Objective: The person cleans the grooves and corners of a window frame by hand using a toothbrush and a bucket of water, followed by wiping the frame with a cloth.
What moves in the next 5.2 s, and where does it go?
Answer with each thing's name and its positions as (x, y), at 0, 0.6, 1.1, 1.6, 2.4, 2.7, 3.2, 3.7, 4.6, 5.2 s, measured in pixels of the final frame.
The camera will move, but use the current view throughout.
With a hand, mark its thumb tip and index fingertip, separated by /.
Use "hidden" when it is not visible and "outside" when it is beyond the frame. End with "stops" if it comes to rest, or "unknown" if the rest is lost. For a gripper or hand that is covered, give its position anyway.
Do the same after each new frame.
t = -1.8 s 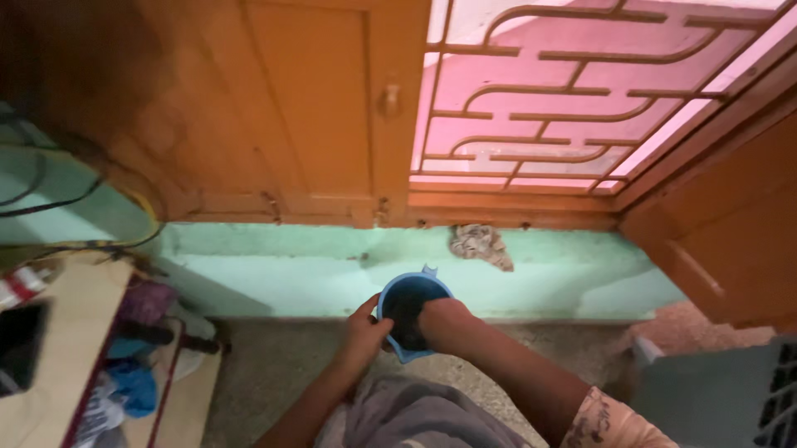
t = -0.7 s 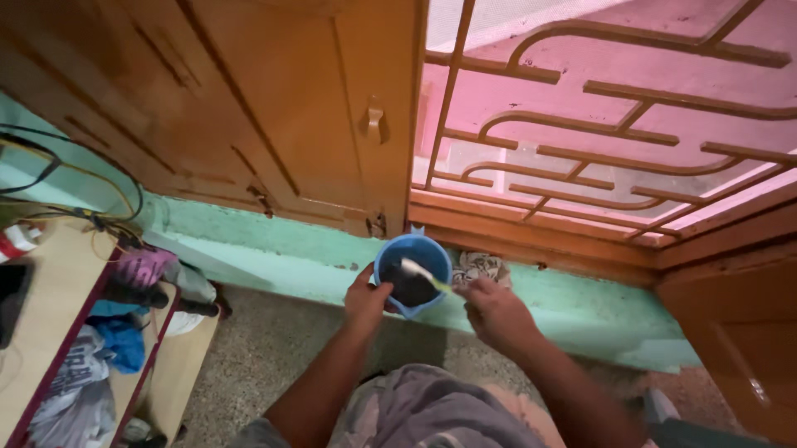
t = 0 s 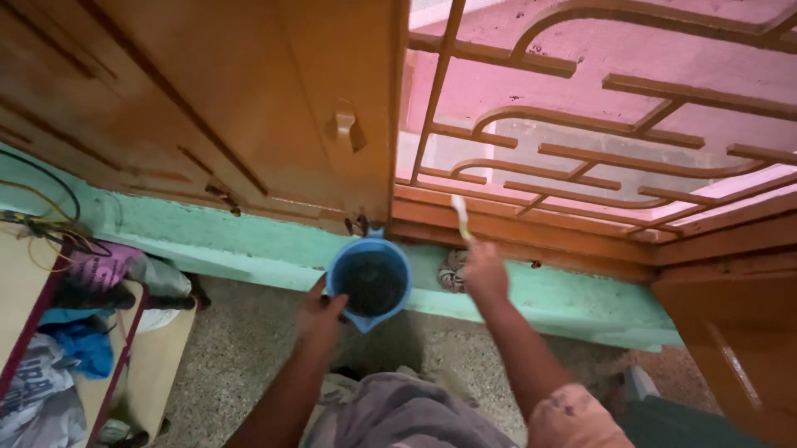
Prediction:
blue plastic mug: (370, 280) (324, 279) (312, 266) (330, 273) (392, 296) (411, 280) (419, 273) stops
white and green toothbrush: (466, 233) (424, 225) (400, 218) (453, 241) (442, 236) (559, 273) (569, 279) (568, 268) (547, 250) (543, 253)
left hand: (344, 298)/(330, 275) (301, 304)/(290, 283) (297, 293)/(281, 272) (314, 301)/(300, 278) (357, 299)/(360, 270) (375, 283)/(378, 256) (385, 269)/(382, 246) (392, 268)/(383, 250) (369, 249)/(381, 252) (364, 283)/(367, 253)
right hand: (469, 255)/(469, 239) (431, 248)/(424, 234) (415, 238)/(407, 226) (457, 266)/(457, 255) (457, 260)/(451, 253) (554, 297)/(558, 283) (554, 302)/(558, 289) (560, 289)/(567, 277) (543, 274)/(545, 255) (545, 282)/(547, 270)

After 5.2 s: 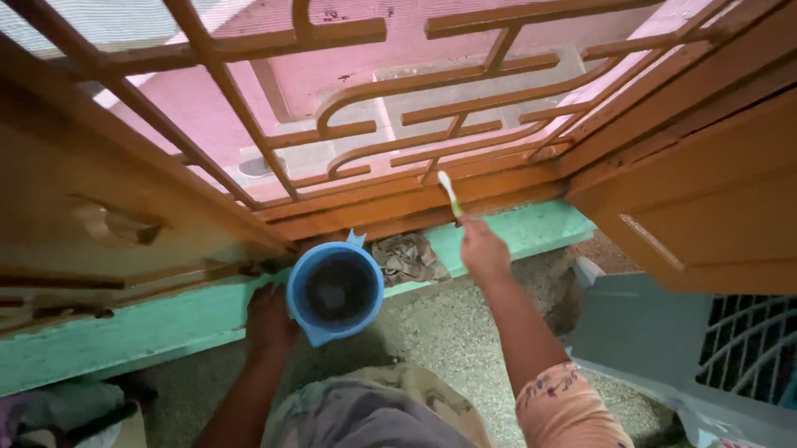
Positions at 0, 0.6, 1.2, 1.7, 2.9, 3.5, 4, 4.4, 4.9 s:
white and green toothbrush: (456, 208) (459, 210) (485, 201) (466, 204) (559, 185) (538, 186) (534, 185) (549, 205) (551, 194)
left hand: (293, 317)/(281, 286) (367, 346)/(364, 329) (425, 251)/(413, 217) (426, 263)/(414, 215) (418, 255)/(410, 219) stops
right hand: (469, 235)/(466, 222) (471, 244)/(468, 226) (492, 226)/(485, 208) (474, 226)/(470, 216) (556, 214)/(553, 198) (544, 212)/(541, 195) (538, 210)/(539, 193) (544, 235)/(550, 214) (546, 224)/(550, 206)

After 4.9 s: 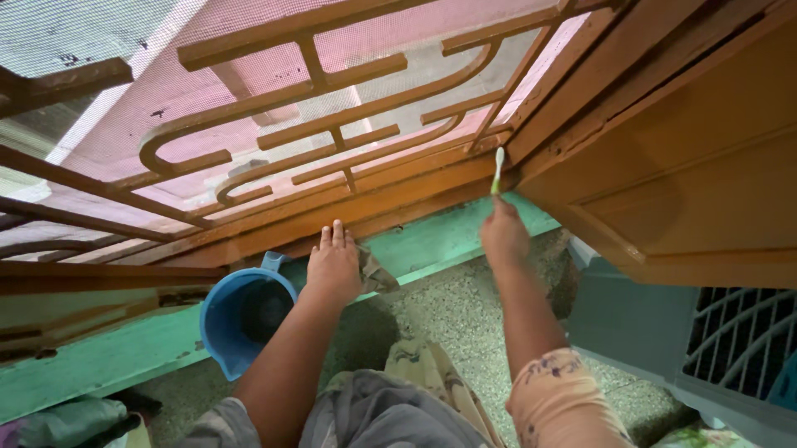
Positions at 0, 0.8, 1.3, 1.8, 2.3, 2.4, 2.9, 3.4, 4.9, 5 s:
white and green toothbrush: (496, 184) (389, 222) (382, 216) (394, 206) (399, 204) (374, 214) (397, 213) (380, 224) hidden (279, 300)
left hand: (352, 268)/(344, 230) (350, 267)/(342, 228) (352, 267)/(343, 227) (354, 270)/(340, 228) (349, 267)/(343, 226) (351, 269)/(342, 228) (352, 268)/(342, 229) (370, 287)/(341, 227) (274, 352)/(204, 296) (275, 351)/(205, 296)
right hand: (494, 217)/(497, 197) (400, 253)/(401, 239) (399, 244)/(392, 230) (403, 225)/(401, 218) (409, 226)/(407, 219) (391, 236)/(385, 221) (415, 241)/(409, 229) (403, 249)/(404, 241) (275, 309)/(287, 304) (296, 300)/(298, 294)

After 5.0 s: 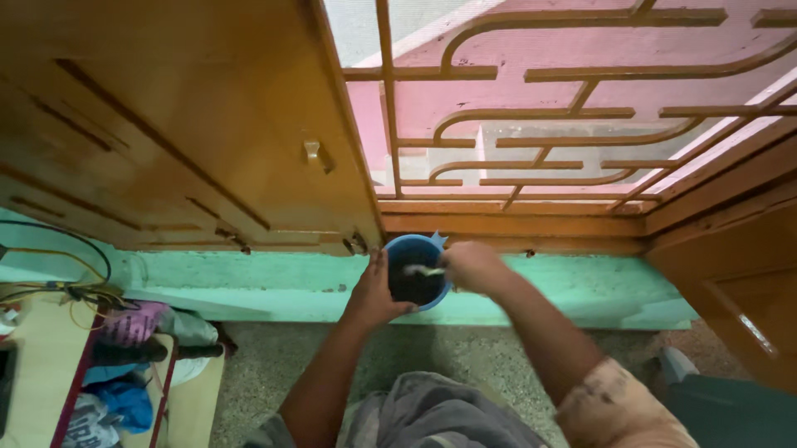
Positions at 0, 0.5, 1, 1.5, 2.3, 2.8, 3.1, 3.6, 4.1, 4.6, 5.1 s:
blue plastic mug: (415, 271) (414, 270) (416, 271) (416, 268) (416, 268) (413, 280) (461, 309) (457, 302) (286, 277) (271, 264) (284, 254)
white and green toothbrush: (435, 270) (464, 284) (512, 242) (510, 237) (462, 269) (497, 275) (517, 304) (501, 285) (420, 281) (423, 285) (425, 286)
left hand: (415, 311)/(377, 247) (414, 314)/(378, 248) (415, 313)/(379, 250) (412, 315)/(377, 251) (396, 282)/(370, 254) (382, 290)/(375, 267) (424, 310)/(424, 287) (423, 311)/(417, 287) (278, 307)/(260, 297) (292, 292)/(285, 292) (305, 282)/(306, 287)
right hand: (451, 275)/(449, 272) (493, 300)/(485, 285) (520, 261)/(518, 243) (503, 264)/(506, 246) (487, 294)/(477, 275) (510, 293)/(509, 276) (506, 326)/(514, 308) (500, 303)/(499, 286) (428, 294)/(427, 282) (429, 303)/(432, 286) (433, 304)/(435, 289)

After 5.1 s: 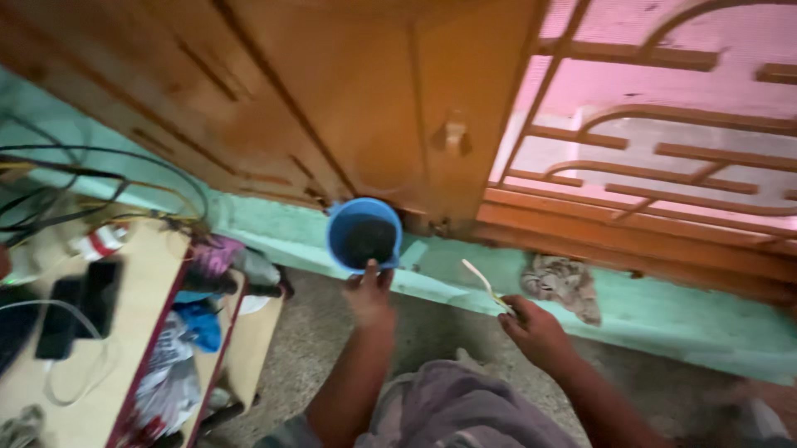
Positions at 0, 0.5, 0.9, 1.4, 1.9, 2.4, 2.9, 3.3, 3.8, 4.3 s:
white and green toothbrush: (496, 296) (531, 269) (505, 238) (503, 248) (499, 250) (507, 262) (508, 263) (548, 256) (577, 255) (586, 254)
left hand: (371, 263)/(371, 267) (400, 284)/(406, 282) (475, 285)/(463, 272) (470, 279)/(477, 248) (471, 274)/(476, 243) (478, 274)/(473, 259) stops
right hand: (501, 318)/(506, 301) (534, 293)/(534, 269) (524, 259)/(507, 243) (513, 281)/(508, 258) (512, 279)/(506, 266) (515, 296)/(512, 275) (515, 292)/(516, 283) (542, 288)/(552, 260) (572, 281)/(578, 261) (581, 281)/(587, 260)

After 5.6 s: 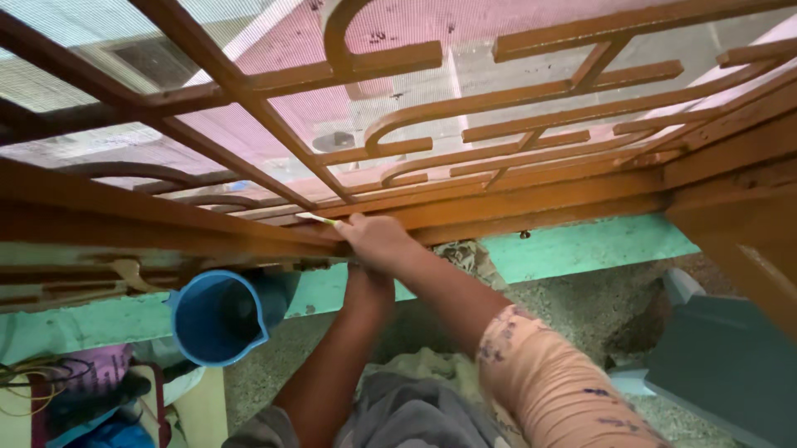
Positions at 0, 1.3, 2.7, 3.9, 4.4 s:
white and green toothbrush: (331, 223) (324, 220) (385, 225) (363, 232) (355, 226)
left hand: (385, 258)/(383, 238) (391, 260)/(392, 239) (384, 270)/(380, 249) (388, 274)/(381, 252) (400, 272)/(389, 253)
right hand: (350, 242)/(339, 224) (332, 231)/(331, 228) (404, 244)/(391, 231) (370, 261)/(373, 240) (365, 261)/(364, 231)

